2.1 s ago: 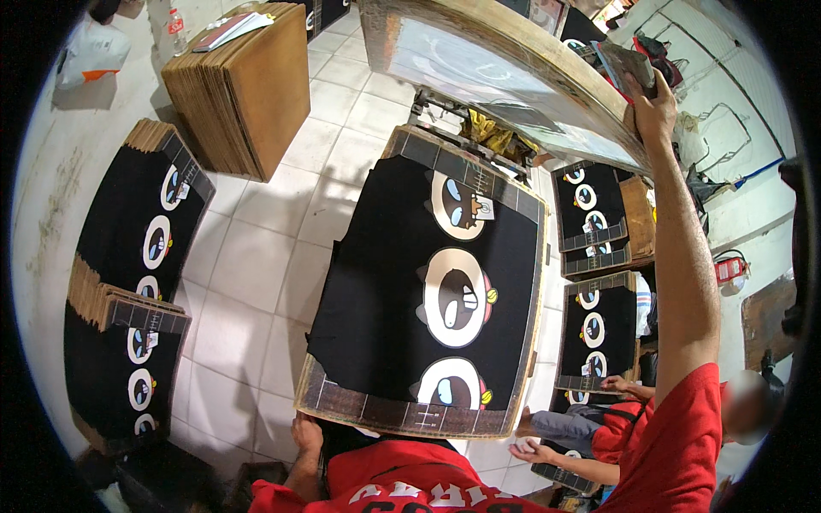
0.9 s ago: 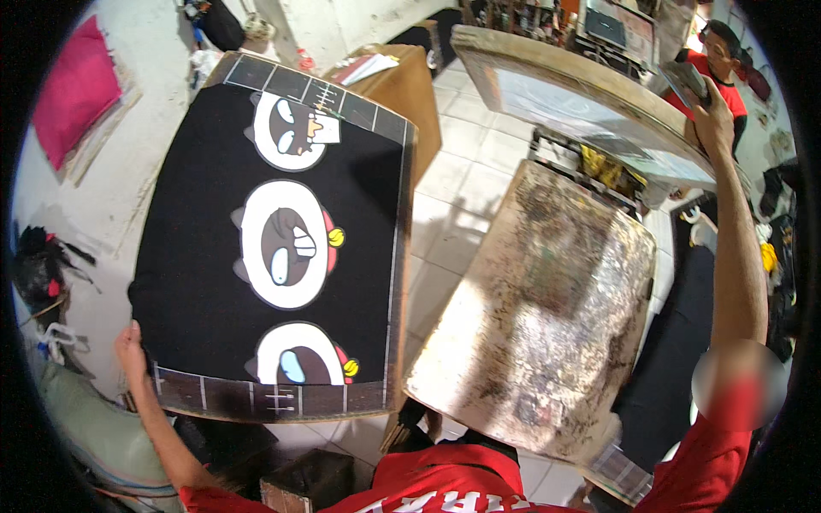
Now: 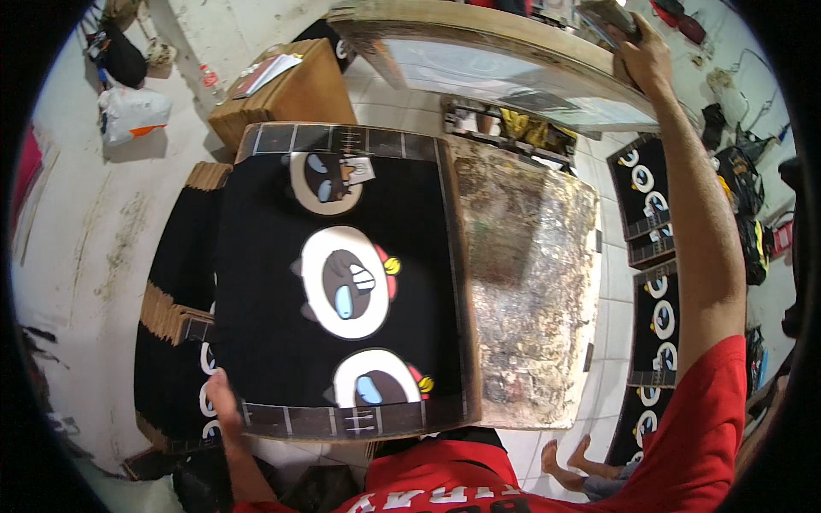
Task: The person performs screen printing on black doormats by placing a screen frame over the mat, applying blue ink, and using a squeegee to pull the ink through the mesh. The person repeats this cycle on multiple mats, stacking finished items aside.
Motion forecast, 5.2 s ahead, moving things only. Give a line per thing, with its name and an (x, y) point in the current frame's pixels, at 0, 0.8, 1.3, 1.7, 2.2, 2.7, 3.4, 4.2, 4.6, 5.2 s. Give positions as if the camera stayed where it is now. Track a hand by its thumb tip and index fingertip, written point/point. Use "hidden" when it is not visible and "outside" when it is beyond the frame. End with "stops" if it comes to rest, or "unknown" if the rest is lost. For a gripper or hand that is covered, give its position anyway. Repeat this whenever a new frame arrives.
wooden screen printing frame: (500, 71) (511, 69) (513, 63) (497, 170) (458, 229) (457, 232) (457, 229) stops
squeegee: (611, 21) (609, 19) (608, 18) (575, 190) (514, 196) (492, 163) (498, 208) (503, 190) (497, 201) (504, 235)
black printed mat on board: (344, 282) (484, 299) (487, 290) stops
left hand: (220, 367)/(231, 377) (376, 366)/(356, 360) (380, 356)/(351, 348) (301, 223)/(324, 207) (348, 289)/(329, 295) (353, 291)/(327, 293) (354, 292)/(328, 295) (357, 293)/(331, 293) stops
right hand: (615, 31)/(626, 15) (618, 23)/outside (620, 31)/(619, 12) (584, 214)/(584, 183) (519, 203)/(517, 189) (498, 169)/(490, 156) (513, 208)/(502, 202) (513, 193)/(508, 183) (514, 200)/(509, 193) (518, 241)/(513, 231)

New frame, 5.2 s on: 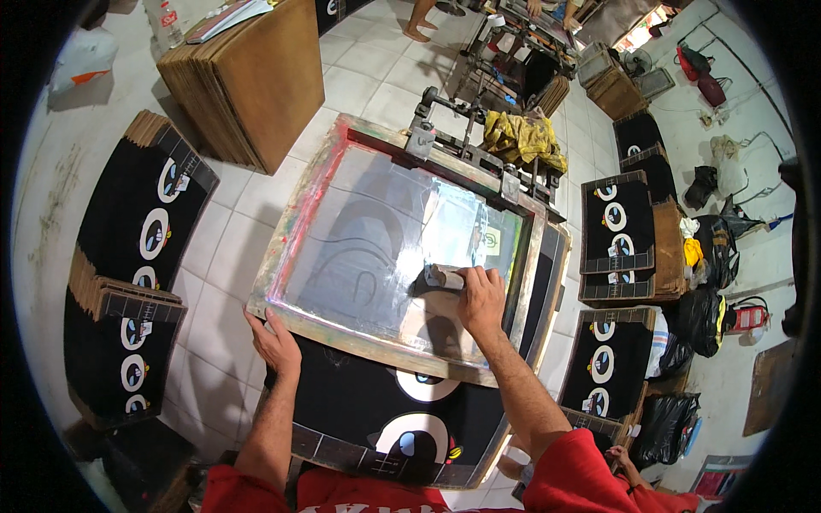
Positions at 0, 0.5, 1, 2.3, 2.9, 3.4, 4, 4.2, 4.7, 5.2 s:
wooden screen printing frame: (398, 248) (398, 248) (394, 248) (499, 106) (524, 106) (506, 97) (483, 77) (507, 95) (521, 103) (511, 87)
squeegee: (452, 278) (450, 276) (467, 184) (664, 97) (673, 99) (663, 90) (670, 91) (675, 95) hidden hidden
black printed mat on board: hidden hidden hidden hidden (285, 364) (127, 320) (250, 314) (364, 337) (415, 337) (419, 332)
left hand: (268, 311)/(245, 304) (267, 319)/(239, 309) (265, 322)/(237, 312) (281, 412)/(281, 414) (262, 419)/(260, 417) (55, 359)/(64, 375) (144, 396)/(154, 410) (232, 395)/(227, 388) (285, 396)/(263, 381) (284, 383)/(251, 362)
right hand: (466, 289)/(463, 277) (472, 279)/(469, 263) (466, 197)/(470, 176) (668, 139)/(686, 118) (669, 109)/(696, 101) (666, 100)/(689, 86) (666, 101)/(688, 86) (670, 106)/(689, 98) (688, 117)/(694, 92) (693, 93)/(699, 77)

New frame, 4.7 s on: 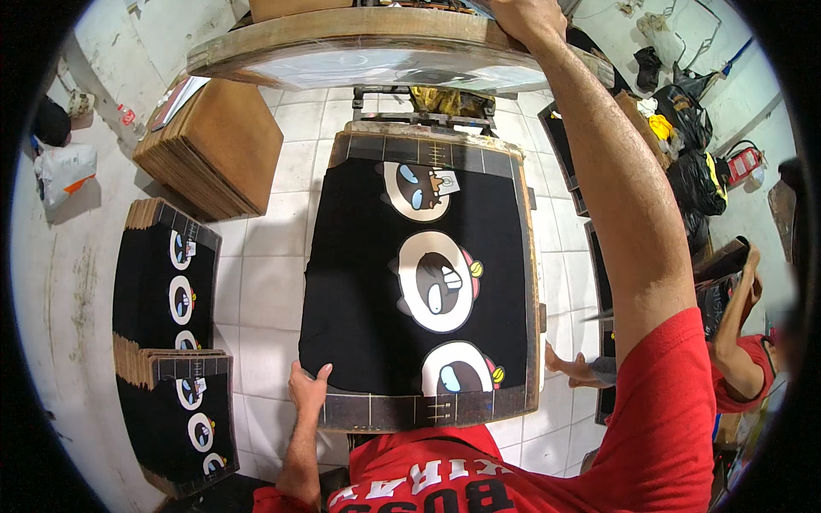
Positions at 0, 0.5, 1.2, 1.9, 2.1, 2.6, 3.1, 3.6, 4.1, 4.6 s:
wooden screen printing frame: (391, 58) (380, 52) (383, 190) (383, 215) (382, 213) (382, 217) (382, 211) (379, 212) (376, 214) (377, 198)
squeegee: hidden hidden (452, 218) (409, 146) (419, 186) (407, 146) (427, 213) (424, 213) (409, 142) (449, 231)
left hand: (329, 367)/(308, 363) (326, 357)/(294, 350) (237, 260)/(257, 254) (283, 297)/(263, 306) (284, 299)/(265, 305) (283, 299)/(265, 305) (286, 294)/(269, 298) (285, 302)/(266, 301) (285, 304)/(265, 305) (275, 296)/(259, 291)
right hand: outside outside (467, 236)/(462, 206) (417, 150)/(411, 142) (432, 189)/(424, 180) (420, 154)/(411, 144) (441, 213)/(434, 204) (444, 210)/(435, 198) (415, 151)/(414, 134) (469, 257)/(455, 223)

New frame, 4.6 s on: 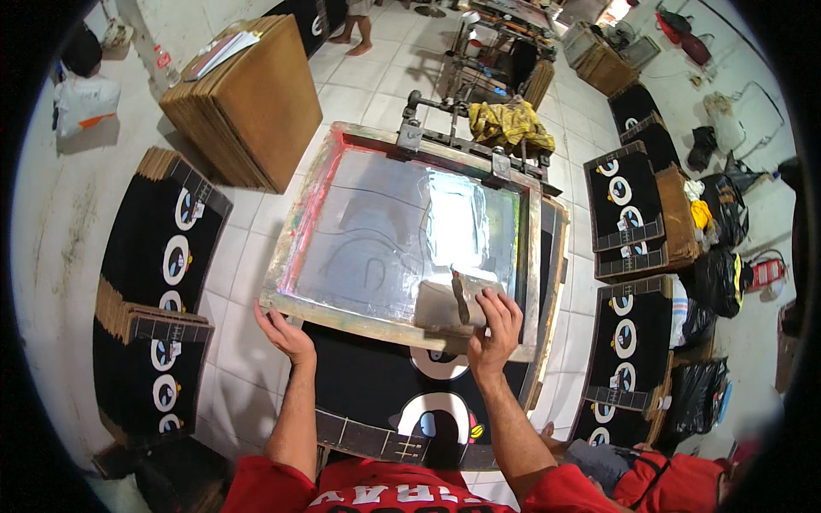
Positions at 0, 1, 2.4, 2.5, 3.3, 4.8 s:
wooden screen printing frame: (404, 237) (480, 74) (464, 70) (450, 68) (473, 73) (403, 244)
squeegee: (472, 298) (624, 41) (611, 36) (614, 35) hidden (460, 195)
black printed mat on board: hidden hidden (218, 320) (237, 324) (428, 326) (428, 325)
left hand: (268, 308)/(253, 296) (319, 429)/(315, 426) (132, 412)/(142, 411) (146, 409)/(157, 409) (310, 386)/(290, 376) (278, 306)/(260, 307)
right hand: (484, 329)/(482, 293) (622, 48)/(651, 35) (607, 43)/(630, 24) (606, 41)/(630, 23) (617, 26)/(632, 12) (465, 201)/(462, 189)

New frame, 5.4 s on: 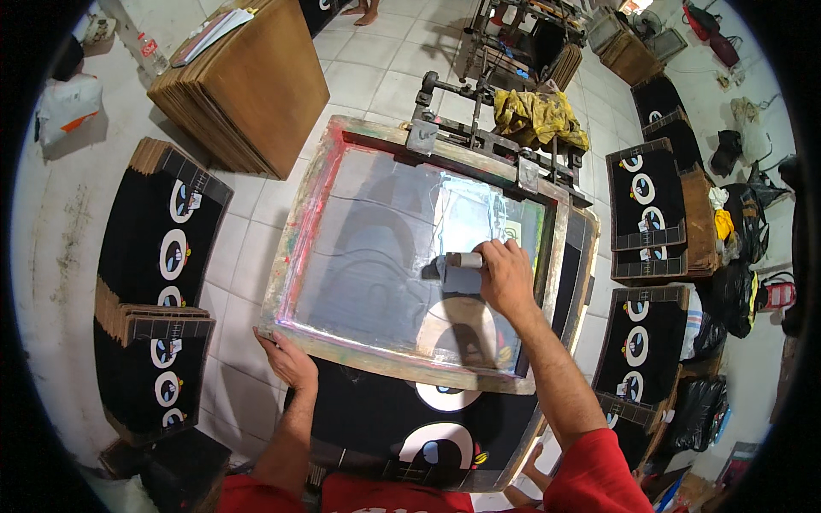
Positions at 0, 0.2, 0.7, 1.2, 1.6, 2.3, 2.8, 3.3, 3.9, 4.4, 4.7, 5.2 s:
wooden screen printing frame: (413, 251) (414, 254) (414, 252) (416, 254) (409, 257) (418, 254) (453, 279) (494, 112) (507, 61) (491, 75) (509, 64) (511, 64)
squeegee: (464, 263) (474, 192) (467, 276) (469, 283) (473, 278) (476, 238) (508, 360) (713, 98) (714, 56) (714, 63) (705, 27) (700, 39)
black printed mat on board: hidden hidden hidden hidden hidden hidden hidden hidden hidden (269, 359) (149, 407) (164, 366)
left hand: (275, 332)/(253, 326) (276, 332)/(253, 327) (278, 330)/(255, 325) (277, 327)/(256, 322) (275, 339)/(252, 328) (271, 338)/(250, 328) (218, 322)/(205, 295) (302, 410)/(304, 404) (307, 441)/(303, 434) (222, 394)/(220, 393) (103, 418)/(108, 419) (135, 449)/(145, 461)
right hand: (490, 262)/(481, 249) (487, 205)/(481, 190) (492, 276)/(483, 263) (487, 289)/(482, 277) (493, 284)/(491, 269) (486, 247)/(477, 229) (514, 387)/(531, 362) (712, 141)/(732, 112) (719, 74)/(734, 52) (721, 84)/(739, 58) (710, 55)/(726, 37) (712, 64)/(725, 38)

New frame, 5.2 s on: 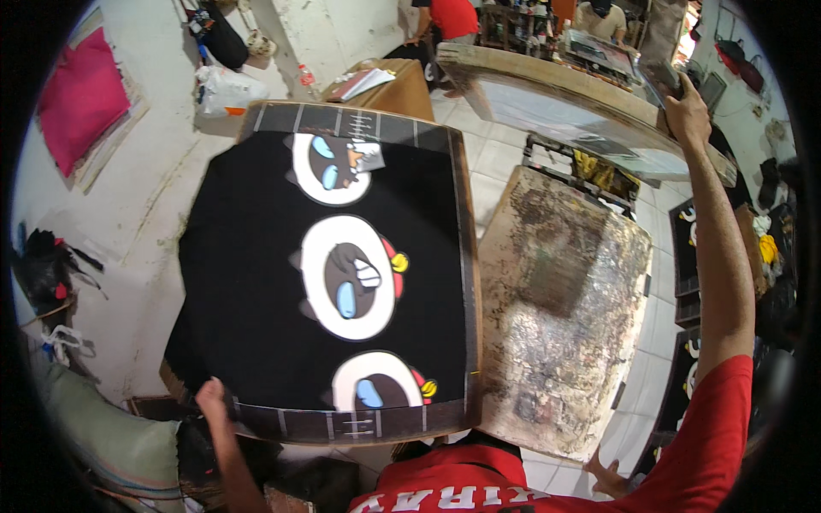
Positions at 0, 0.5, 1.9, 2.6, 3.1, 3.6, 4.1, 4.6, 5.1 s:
wooden screen printing frame: (577, 118) (575, 119) (539, 238) (522, 256) (522, 253) stops
squeegee: (661, 80) (661, 83) (584, 271) (564, 206) (562, 201) (560, 265) (563, 252) (563, 216) (561, 256)
black printed mat on board: (333, 276) (530, 325) (537, 325) stops
left hand: (214, 375)/(218, 390) (409, 372)/(397, 366) (395, 256)/(412, 259) (416, 292)/(394, 288) stops
right hand: (667, 90)/(676, 70) (666, 96)/(675, 78) (591, 292)/(593, 267) (570, 217)/(567, 205) (571, 213)/(567, 201) (577, 268)/(572, 260) (577, 255)/(575, 245) (570, 223)/(571, 210) (577, 265)/(572, 247)

